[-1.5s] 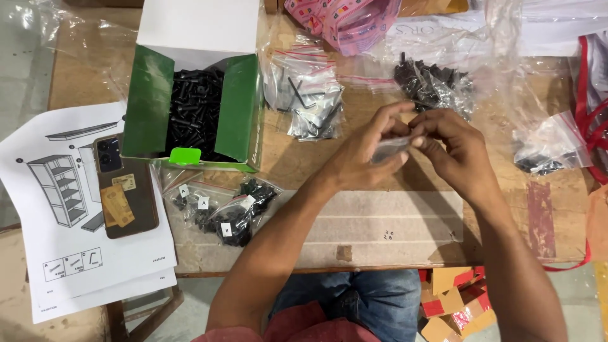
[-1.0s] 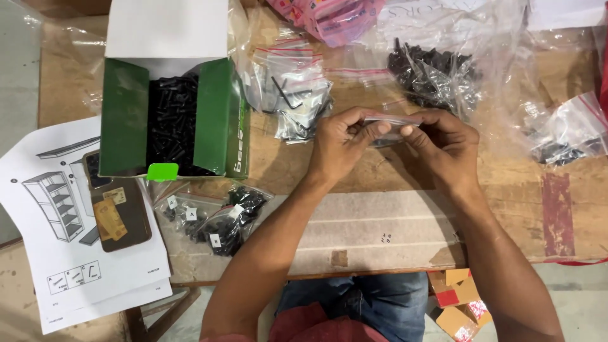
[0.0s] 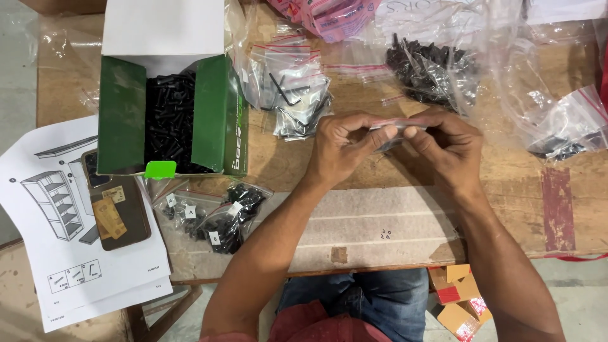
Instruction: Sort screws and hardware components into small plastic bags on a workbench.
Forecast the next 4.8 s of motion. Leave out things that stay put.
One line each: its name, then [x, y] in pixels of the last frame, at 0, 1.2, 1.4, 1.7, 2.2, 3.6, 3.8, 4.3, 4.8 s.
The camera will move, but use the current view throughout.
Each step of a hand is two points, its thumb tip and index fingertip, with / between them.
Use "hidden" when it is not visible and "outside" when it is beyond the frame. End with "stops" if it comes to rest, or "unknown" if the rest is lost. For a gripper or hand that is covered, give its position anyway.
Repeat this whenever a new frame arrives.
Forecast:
small clear zip bag with red seal: [396, 133] [410, 133] [411, 131] [409, 133] [404, 132] [570, 121] [549, 130] stops
left hand: [392, 132]/[391, 124] [396, 130]/[392, 134] [396, 126]/[389, 135] [399, 127]/[401, 126] [389, 122]/[388, 126] [420, 174]/[422, 160] [420, 174]/[423, 159] [417, 177]/[420, 163] [418, 185]/[422, 168]
right hand: [410, 132]/[410, 127] [422, 126]/[428, 127] [423, 127]/[432, 127] [412, 132]/[411, 130] [411, 131]/[404, 129] [559, 140]/[579, 130] [551, 143]/[576, 127] [559, 124]/[536, 114] [522, 82]/[488, 58]

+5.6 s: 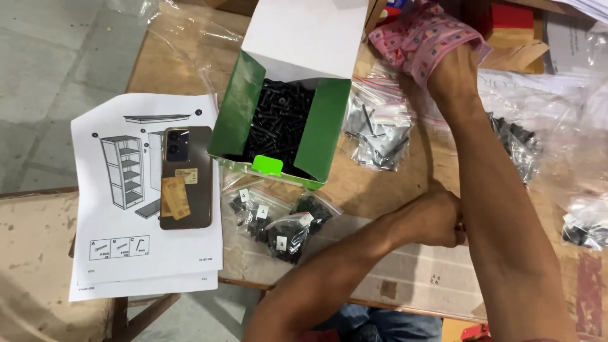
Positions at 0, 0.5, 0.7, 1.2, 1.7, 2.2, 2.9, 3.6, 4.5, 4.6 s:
small clear zip bag with red seal: hidden hidden hidden hidden hidden hidden hidden [471, 103] [479, 179] [474, 179]
pink patterned fabric pouch: [423, 40] [422, 44] [417, 48] [423, 47] [420, 45] [420, 46] [416, 45] [431, 53] stops
left hand: [456, 235]/[460, 229] [454, 238]/[453, 238] [467, 247]/[468, 234] [462, 239]/[461, 232] [461, 237]/[457, 229] [465, 245]/[475, 224] [460, 237]/[461, 231] [468, 185]/[466, 180] [498, 196]/[488, 181] [493, 195]/[479, 179]
right hand: [422, 59]/[435, 35] [444, 52]/[450, 38] [453, 39]/[458, 47] [458, 36]/[469, 44] [458, 32]/[453, 28] [462, 40]/[473, 48] [476, 20]/[473, 22] [499, 89]/[483, 88] [470, 190]/[476, 188] [464, 191]/[471, 189]

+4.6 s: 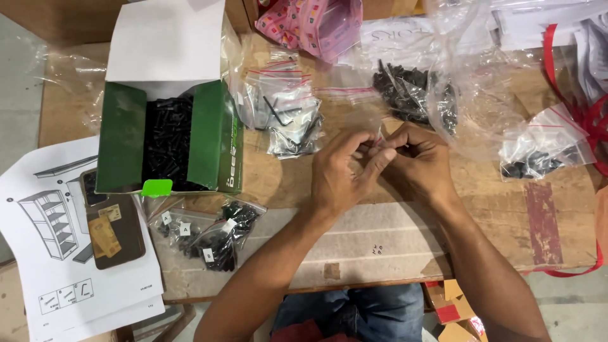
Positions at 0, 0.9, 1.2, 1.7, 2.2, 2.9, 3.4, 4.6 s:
small clear zip bag with red seal: [379, 140] [376, 140] [376, 139] [376, 155] hidden hidden hidden [369, 158]
pinch of black screws: hidden hidden hidden hidden hidden [176, 132] [165, 110] [377, 150]
left hand: [390, 152]/[377, 139] [368, 146]/[358, 147] [377, 153]/[367, 151] [361, 163]/[371, 130] [373, 158]/[372, 142] [397, 166]/[384, 139] [399, 172]/[387, 147] [403, 190]/[377, 135]
right hand: [380, 153]/[386, 149] [390, 142]/[396, 139] [384, 145]/[387, 130] [382, 157]/[384, 151] [330, 153]/[330, 144] [179, 141]/[169, 131] [160, 102]/[156, 97] [391, 155]/[385, 141]

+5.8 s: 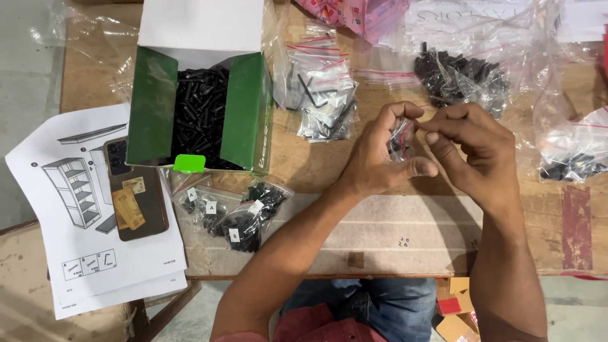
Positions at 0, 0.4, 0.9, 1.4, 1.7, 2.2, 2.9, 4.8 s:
small clear zip bag with red seal: [401, 140] [404, 142] [417, 142] [411, 152] [410, 154] [404, 153] [404, 147] [415, 151]
left hand: [436, 175]/[417, 115] [393, 137]/[416, 106] [442, 179]/[424, 100] [411, 137]/[416, 133] [401, 144]/[418, 131] [428, 160]/[420, 124] [440, 163]/[415, 123] [444, 168]/[425, 127]
right hand: [432, 139]/[426, 128] [416, 144]/[414, 141] [439, 130]/[437, 132] [437, 133]/[431, 137] [437, 130]/[434, 135] [431, 135]/[429, 135] [566, 155]/[551, 132] outside

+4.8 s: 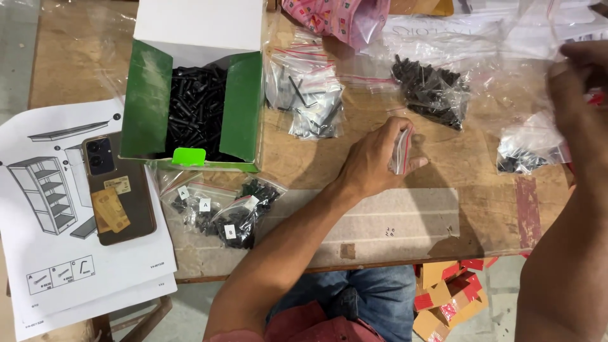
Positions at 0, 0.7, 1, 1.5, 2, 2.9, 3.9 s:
small handful of black screws: hidden hidden hidden hidden hidden [493, 79] [423, 133]
right hand: [566, 88]/[566, 70] [512, 92]/[498, 86] [496, 124]/[492, 122] [481, 122]/[491, 131] [424, 86]/[427, 60] [512, 83]/[505, 64] [431, 133]/[429, 130]

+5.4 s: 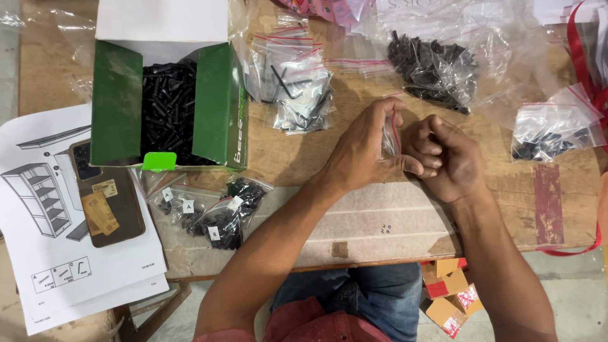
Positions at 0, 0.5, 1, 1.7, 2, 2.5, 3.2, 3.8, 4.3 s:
small clear zip bag with red seal: [390, 135] [401, 146] [403, 148] [400, 149] [406, 154] [401, 145] [408, 148] stops
left hand: [421, 176]/[399, 103] [419, 180]/[407, 107] [420, 190]/[419, 110] [398, 147]/[417, 145] [397, 147]/[411, 147] [410, 156]/[415, 137] [412, 171]/[420, 118] [403, 156]/[423, 122] [428, 163]/[415, 119]
right hand: [439, 118]/[429, 136] [414, 146]/[405, 138] [412, 147]/[415, 143] [408, 159]/[415, 155] [417, 151]/[418, 151] [418, 136]/[423, 138] [413, 144]/[419, 144] [421, 138]/[426, 137] [506, 102]/[485, 109]

